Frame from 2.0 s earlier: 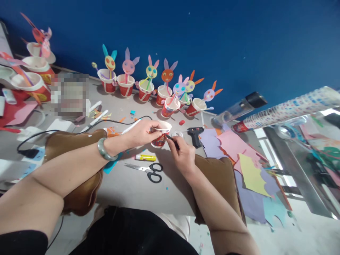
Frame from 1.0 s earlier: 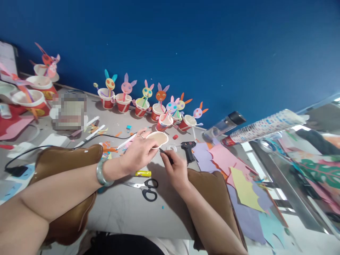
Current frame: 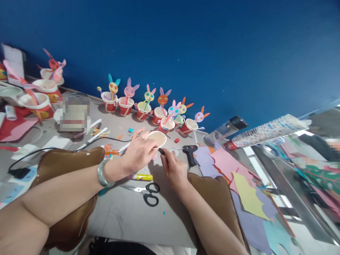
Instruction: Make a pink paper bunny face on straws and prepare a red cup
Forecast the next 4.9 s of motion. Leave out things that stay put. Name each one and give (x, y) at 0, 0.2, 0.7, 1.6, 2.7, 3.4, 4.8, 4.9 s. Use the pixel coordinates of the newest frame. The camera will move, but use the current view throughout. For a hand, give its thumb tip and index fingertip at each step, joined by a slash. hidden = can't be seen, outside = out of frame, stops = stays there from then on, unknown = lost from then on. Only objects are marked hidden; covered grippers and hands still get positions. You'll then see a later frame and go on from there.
right hand: (162, 155)/(160, 151) (162, 155)/(161, 150) (160, 154)/(159, 154) (159, 154)/(156, 158) (159, 153)/(156, 160) (157, 156)/(158, 158) stops

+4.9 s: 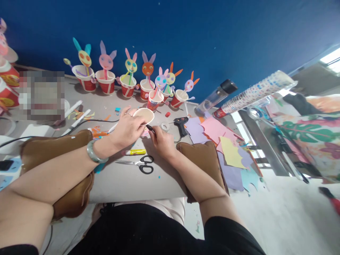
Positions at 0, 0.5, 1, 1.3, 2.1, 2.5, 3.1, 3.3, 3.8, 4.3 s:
red paper cup: (144, 118) (145, 117) (145, 117) (146, 119) (148, 122) (147, 121) (148, 122) (148, 123) (147, 125) (145, 130)
small black thread snips: (150, 128) (151, 128) (150, 127) (157, 125) (157, 124) (156, 124) stops
left hand: (144, 124)/(143, 127) (143, 124)/(143, 127) (144, 123)/(145, 125) (144, 115)/(145, 115) (146, 120)/(145, 120) (146, 119)/(146, 120) (148, 120)/(147, 123) (148, 120)/(146, 123) stops
right hand: (149, 132)/(150, 132) (149, 132)/(150, 131) (149, 129)/(150, 133) (154, 128)/(154, 129) (154, 129)/(156, 126) (154, 129)/(155, 126) stops

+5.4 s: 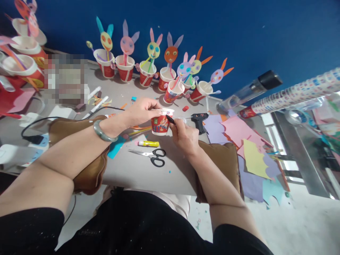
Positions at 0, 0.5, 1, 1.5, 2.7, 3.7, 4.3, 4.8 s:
red paper cup: (161, 122) (160, 123) (160, 122) (160, 124) (156, 128) (154, 133) (153, 135) (152, 136)
small black thread snips: (171, 120) (171, 120) (170, 120) (171, 122) (169, 123) (167, 126) stops
left hand: (164, 113)/(162, 115) (164, 113)/(161, 116) (163, 114)/(161, 117) (164, 117)/(162, 118) (161, 121)/(159, 121) (158, 125)/(157, 126) (157, 127)/(157, 129) (156, 129)/(156, 130)
right hand: (170, 123)/(171, 123) (171, 124)/(173, 122) (171, 125)/(171, 122) (171, 126)/(171, 123) (169, 128)/(170, 125) (168, 131)/(168, 130) (167, 132)/(168, 132) (167, 133)/(168, 134)

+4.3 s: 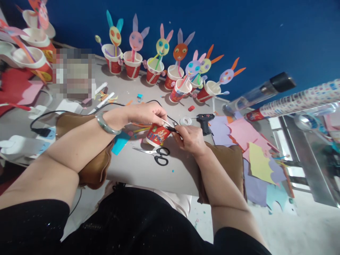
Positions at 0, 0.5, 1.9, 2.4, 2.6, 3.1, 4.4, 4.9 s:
red paper cup: (159, 133) (158, 134) (168, 122) (169, 122) (169, 122) (169, 117) (174, 123) (172, 129)
small black thread snips: (173, 127) (173, 128) (175, 121) (175, 121) (176, 121) (177, 120) (195, 129) (189, 124)
left hand: (163, 126)/(163, 128) (162, 128)/(162, 129) (171, 113)/(169, 116) (170, 113)/(169, 116) (170, 113)/(169, 116) (168, 110)/(167, 113) (176, 114)/(177, 115) (177, 120)/(177, 123)
right hand: (172, 131)/(173, 131) (172, 132)/(173, 133) (174, 124)/(175, 129) (175, 124)/(175, 128) (175, 124)/(174, 127) (176, 123)/(177, 125) (183, 124)/(189, 115) (180, 124)/(183, 121)

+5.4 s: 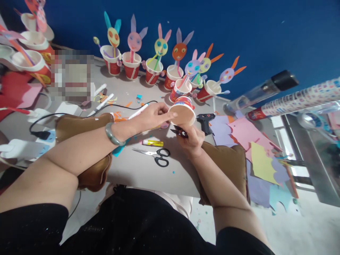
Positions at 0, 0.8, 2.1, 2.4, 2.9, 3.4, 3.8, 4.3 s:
red paper cup: (182, 113) (175, 111) (171, 106) (170, 108) (170, 109) (169, 109) (169, 109) (172, 106)
small black thread snips: (180, 132) (178, 133) (173, 125) (172, 126) (173, 128) (173, 128) (173, 128) (179, 127)
left hand: (177, 113)/(169, 115) (175, 103)/(171, 97) (171, 106)/(166, 97) (170, 108)/(167, 98) (170, 110)/(167, 101) (170, 110)/(166, 101) (170, 110)/(167, 101) (171, 106)/(167, 100)
right hand: (179, 128)/(175, 126) (174, 132)/(172, 128) (170, 128)/(172, 126) (169, 128)/(171, 127) (169, 128)/(169, 127) (168, 129)/(169, 128) (168, 128)/(169, 128) (175, 127)/(175, 125)

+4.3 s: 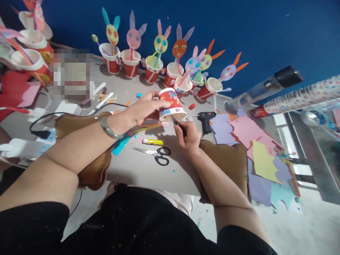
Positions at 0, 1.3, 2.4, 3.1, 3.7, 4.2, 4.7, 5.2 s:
red paper cup: (172, 104) (172, 103) (172, 106) (173, 106) (176, 109) (166, 120) (169, 132) (170, 118)
small black thread snips: (180, 125) (175, 124) (176, 126) (176, 126) (182, 131) (188, 123) (188, 121) (188, 118)
left hand: (171, 104)/(167, 98) (172, 104)/(167, 97) (171, 107)/(167, 100) (172, 106)/(168, 100) (175, 104)/(172, 106) (174, 102)/(177, 104) (173, 128)/(170, 127) (171, 113)/(169, 116)
right hand: (175, 126)/(176, 124) (170, 126)/(174, 124) (170, 126)/(174, 126) (171, 126)/(175, 127) (178, 129)/(178, 122) (178, 123)/(179, 127) (179, 124)/(180, 126) (189, 121)/(185, 122)

